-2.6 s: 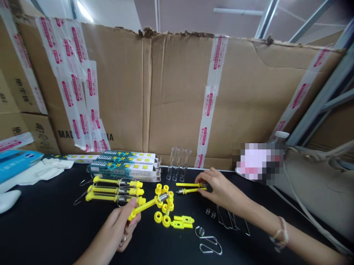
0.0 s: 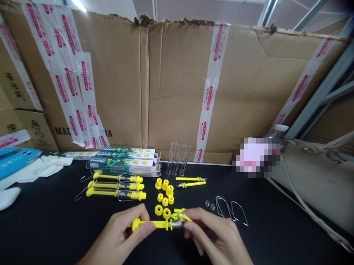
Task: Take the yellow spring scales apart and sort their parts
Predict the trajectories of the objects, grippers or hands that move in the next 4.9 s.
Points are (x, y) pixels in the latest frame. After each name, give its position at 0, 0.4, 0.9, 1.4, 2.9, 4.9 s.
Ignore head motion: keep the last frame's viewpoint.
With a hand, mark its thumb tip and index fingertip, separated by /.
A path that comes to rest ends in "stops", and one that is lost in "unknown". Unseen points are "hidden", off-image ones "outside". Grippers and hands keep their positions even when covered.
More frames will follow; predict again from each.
yellow scale indicator rod: (154, 224) (149, 215) (145, 205) (147, 201) (149, 203) (180, 229)
yellow slotted adjuster stem: (184, 217) (194, 217) (224, 182) (187, 223) (185, 229) (185, 229)
small metal coil spring: (176, 224) (177, 214) (163, 199) (166, 193) (168, 193) hidden
yellow ring end cap: (137, 225) (134, 217) (129, 210) (133, 208) (133, 210) hidden
left hand: (155, 221)/(141, 236) (151, 211)/(141, 227) (143, 200)/(135, 216) (143, 202)/(139, 215) (145, 202)/(145, 217) (157, 226)/(158, 225)
right hand: (186, 222)/(179, 223) (194, 207)/(200, 232) (225, 180)/(218, 191) (186, 220)/(182, 221) (198, 229)/(183, 228) (180, 227)/(185, 246)

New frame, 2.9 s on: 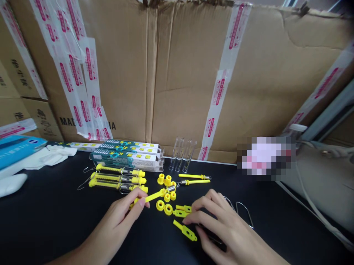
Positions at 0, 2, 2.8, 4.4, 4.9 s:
yellow scale indicator rod: (150, 197) (182, 226) (178, 226) hidden hidden
metal scale hook: hidden hidden (167, 229) hidden (155, 242)
yellow ring end cap: (134, 203) hidden (180, 227) hidden hidden
left hand: (147, 196)/(146, 211) (159, 221)/(159, 220) (171, 229)/(171, 238) outside (161, 211)/(150, 231)
right hand: (201, 227)/(185, 226) (182, 224)/(186, 243) (169, 251)/(170, 211) unknown

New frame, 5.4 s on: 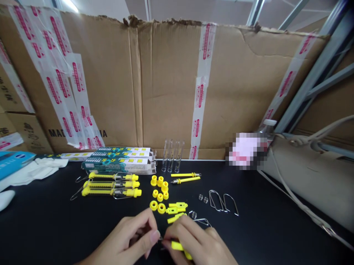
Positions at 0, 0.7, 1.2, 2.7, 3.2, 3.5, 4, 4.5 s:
yellow scale indicator rod: hidden (212, 200) (201, 205) hidden hidden hidden (193, 202) (196, 172)
metal scale hook: (174, 225) (199, 213) (194, 219) stops
yellow ring end cap: hidden (221, 205) (208, 209) hidden (166, 247) (158, 224) (151, 221) (152, 217)
left hand: (161, 229)/(151, 245) (159, 222)/(152, 246) (161, 224)/(153, 247) (167, 262)/(165, 230) (162, 253)/(163, 246) (157, 225)/(164, 216) (152, 224)/(155, 220) (149, 217)/(154, 225)

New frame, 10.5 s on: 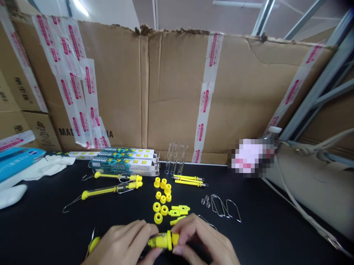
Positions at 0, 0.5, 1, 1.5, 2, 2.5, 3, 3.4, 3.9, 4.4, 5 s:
yellow spring scale with clear barrel: (136, 242) (133, 243) (132, 244) (132, 242) (130, 242) (130, 242) (129, 242) (130, 242) (131, 242) (130, 244) (133, 257)
small yellow adjusting nut: (175, 239) (175, 237) (173, 243) (174, 216) (175, 201) (168, 197) (167, 198) (167, 198) (169, 198) (163, 199) (157, 200)
yellow flanged cap: (168, 189) (168, 189) (168, 189) (168, 189) (168, 189) (168, 189) (163, 183) (156, 182) stops
small yellow adjusting nut: (163, 199) (163, 199) (163, 199) (163, 199) (163, 199) (163, 199) (163, 199) (163, 199) (161, 201) (151, 202) (152, 202)
small yellow adjusting nut: (169, 198) (169, 198) (169, 198) (169, 198) (169, 198) hidden hidden hidden (164, 196) (154, 195) (153, 195)
left hand: (159, 246)/(158, 237) (158, 247)/(158, 241) (154, 248)/(157, 243) (155, 243)/(157, 241) (155, 240)/(155, 240) (154, 243)/(155, 241) (154, 243)/(155, 240) (155, 243)/(156, 239) (155, 242)/(156, 241) (154, 246)/(155, 246) outside/(156, 257)
right hand: (176, 244)/(178, 246) (171, 237)/(177, 237) (176, 260)/(176, 253) (174, 242)/(172, 240) (178, 201)/(172, 196) (169, 195)/(170, 183) (157, 182)/(158, 176) (154, 184)/(157, 171) (167, 203)/(161, 194) (158, 203)/(149, 192) (160, 223)/(151, 210)

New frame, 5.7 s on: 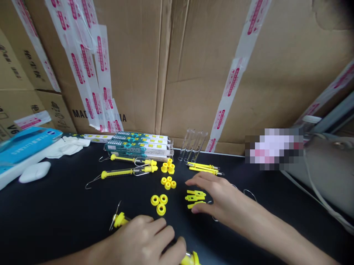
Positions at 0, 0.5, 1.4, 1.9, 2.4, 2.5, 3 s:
yellow slotted adjuster stem: (195, 206) (189, 206) (186, 212) hidden hidden hidden hidden
yellow spring scale with clear barrel: (157, 241) (157, 239) (157, 224) (164, 210) (163, 208) (163, 207) (175, 215)
yellow slotted adjuster stem: (194, 198) (186, 202) (184, 207) hidden hidden hidden hidden
yellow slotted adjuster stem: (196, 193) (191, 198) (191, 204) hidden hidden hidden hidden
left hand: (182, 254)/(179, 243) (188, 256)/(176, 246) (179, 230)/(177, 212) (172, 210)/(170, 198) (179, 213)/(169, 197) (176, 209)/(170, 194) (162, 215)/(168, 207)
right hand: (191, 207)/(182, 186) (189, 208)/(180, 198) (189, 239)/(188, 224) (195, 221)/(197, 209) (196, 211)/(196, 203) (196, 211)/(193, 195) (204, 221)/(208, 207)

